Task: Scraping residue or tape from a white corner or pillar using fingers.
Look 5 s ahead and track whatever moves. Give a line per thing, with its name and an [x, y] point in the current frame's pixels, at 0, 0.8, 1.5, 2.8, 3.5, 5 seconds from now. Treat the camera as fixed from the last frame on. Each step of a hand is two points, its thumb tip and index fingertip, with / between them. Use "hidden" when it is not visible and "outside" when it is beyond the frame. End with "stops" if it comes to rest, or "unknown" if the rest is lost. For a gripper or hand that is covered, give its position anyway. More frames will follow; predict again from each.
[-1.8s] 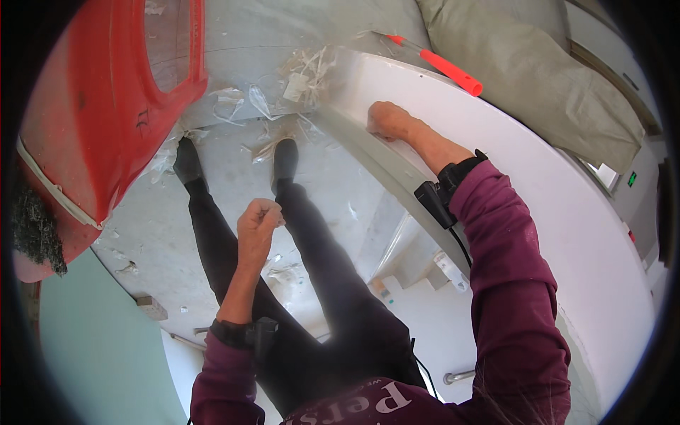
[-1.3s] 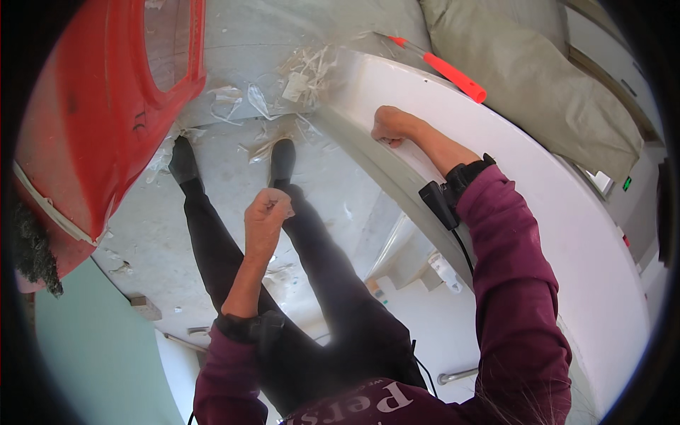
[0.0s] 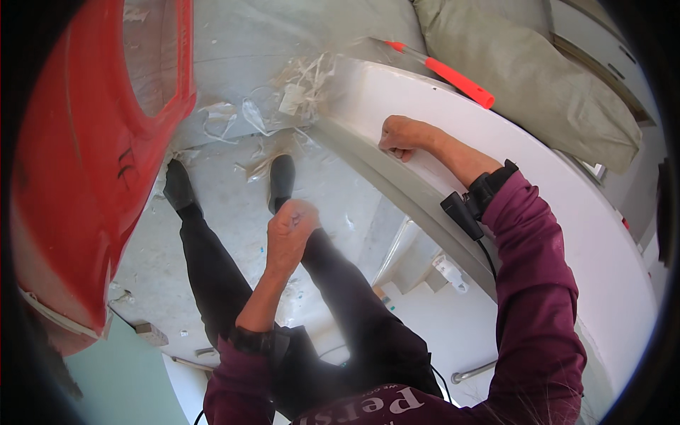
left hand: [313, 217]/[312, 214] [303, 211]/[307, 216] [305, 216]/[306, 214] [289, 213]/[299, 218] stops
right hand: [386, 147]/[392, 151] [389, 146]/[395, 151] [386, 145]/[391, 150] [387, 142]/[391, 146] [391, 144]/[399, 148] [397, 149]/[408, 155]

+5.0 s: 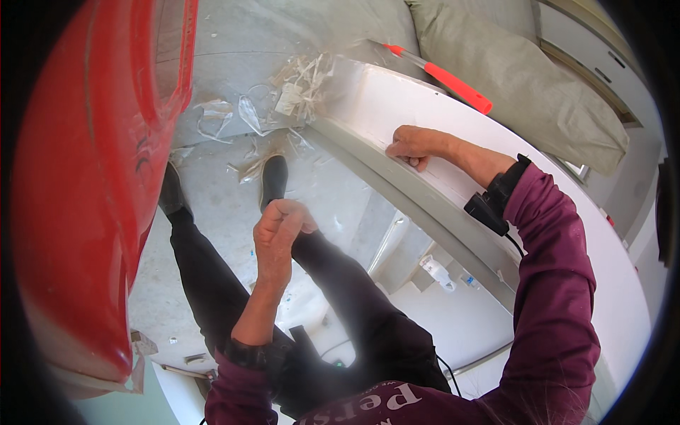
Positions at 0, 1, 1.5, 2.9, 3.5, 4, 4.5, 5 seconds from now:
left hand: [296, 212]/[304, 216] [291, 209]/[303, 213] [292, 208]/[303, 213] [292, 207]/[302, 212] [296, 205]/[308, 210] [308, 202]/[318, 206] [310, 197]/[320, 202] [310, 196]/[321, 201]

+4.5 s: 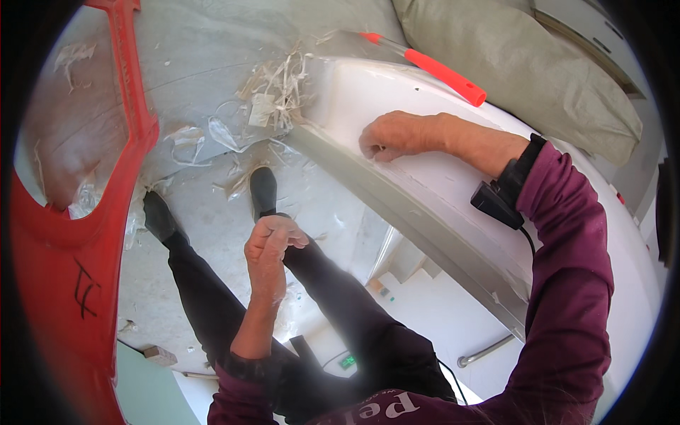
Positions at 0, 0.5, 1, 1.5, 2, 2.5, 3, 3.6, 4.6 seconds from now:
small scraper blade: [374, 156] [373, 164] [363, 168] [354, 172] [344, 176] [342, 181] [342, 179] [343, 184] hidden
left hand: [282, 228]/[293, 231] [280, 228]/[294, 229] [287, 227]/[296, 231] [288, 228]/[291, 218] [346, 174]/[351, 161] [351, 176]/[350, 163] [348, 173]/[349, 164] [347, 172]/[349, 166] [357, 171]/[360, 168]
right hand: [381, 160]/[378, 156] [383, 162]/[385, 157] [369, 155]/[371, 146] [266, 250]/[268, 248] [321, 306]/[320, 301] [314, 304]/[313, 301] [315, 301]/[315, 298] stops

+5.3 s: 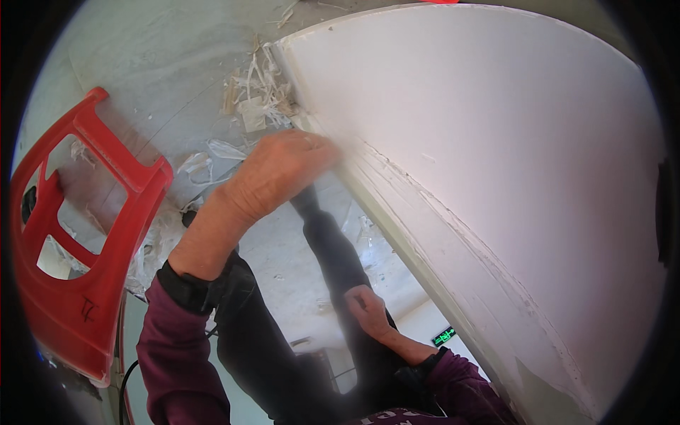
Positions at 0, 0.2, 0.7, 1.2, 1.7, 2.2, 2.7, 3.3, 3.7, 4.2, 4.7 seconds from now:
left hand: [322, 165]/[330, 154] [324, 167]/[331, 156] [333, 155]/[339, 149] [324, 163]/[336, 154] [328, 158]/[334, 150] [328, 161]/[333, 155] [329, 164]/[338, 152] [334, 159]/[337, 156] [331, 160]/[334, 155] [336, 157]/[345, 147] [330, 159]/[332, 153]

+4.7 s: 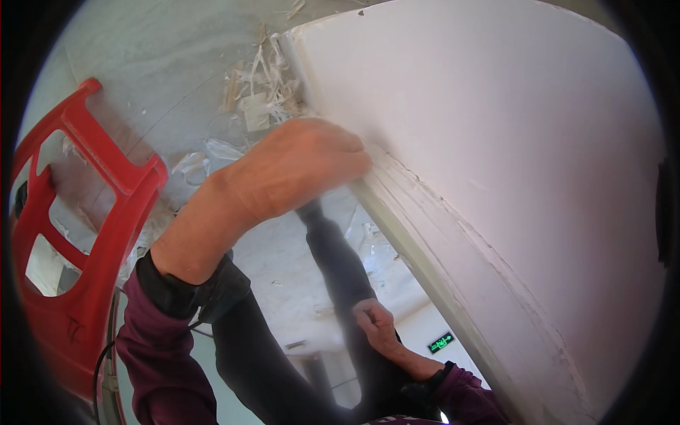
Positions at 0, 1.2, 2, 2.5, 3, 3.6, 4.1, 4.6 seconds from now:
left hand: [344, 171]/[347, 165] [345, 167]/[356, 158] [342, 165]/[358, 156] [345, 166]/[363, 158] [339, 163]/[366, 157] [347, 169]/[368, 168] stops
right hand: [359, 313]/[357, 311] [361, 313]/[358, 311] [360, 313]/[357, 312] [351, 316]/[349, 313] [316, 332]/[314, 330] stops

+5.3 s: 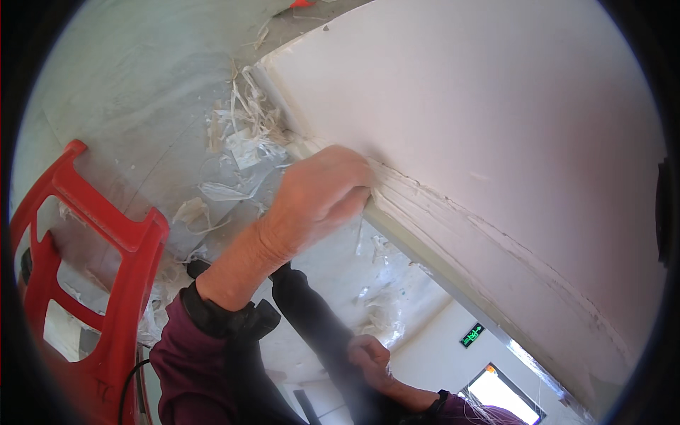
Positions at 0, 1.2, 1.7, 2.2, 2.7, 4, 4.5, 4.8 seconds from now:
small scraper blade: hidden hidden [379, 200] [380, 183] [377, 197] [402, 191] [409, 188] [411, 192]
left hand: [349, 186]/[372, 180] [361, 196]/[382, 186] [360, 192]/[379, 186] [363, 202]/[390, 190] [362, 199]/[384, 187] [381, 211]/[399, 206] [375, 214]/[405, 202] [385, 207]/[411, 208]

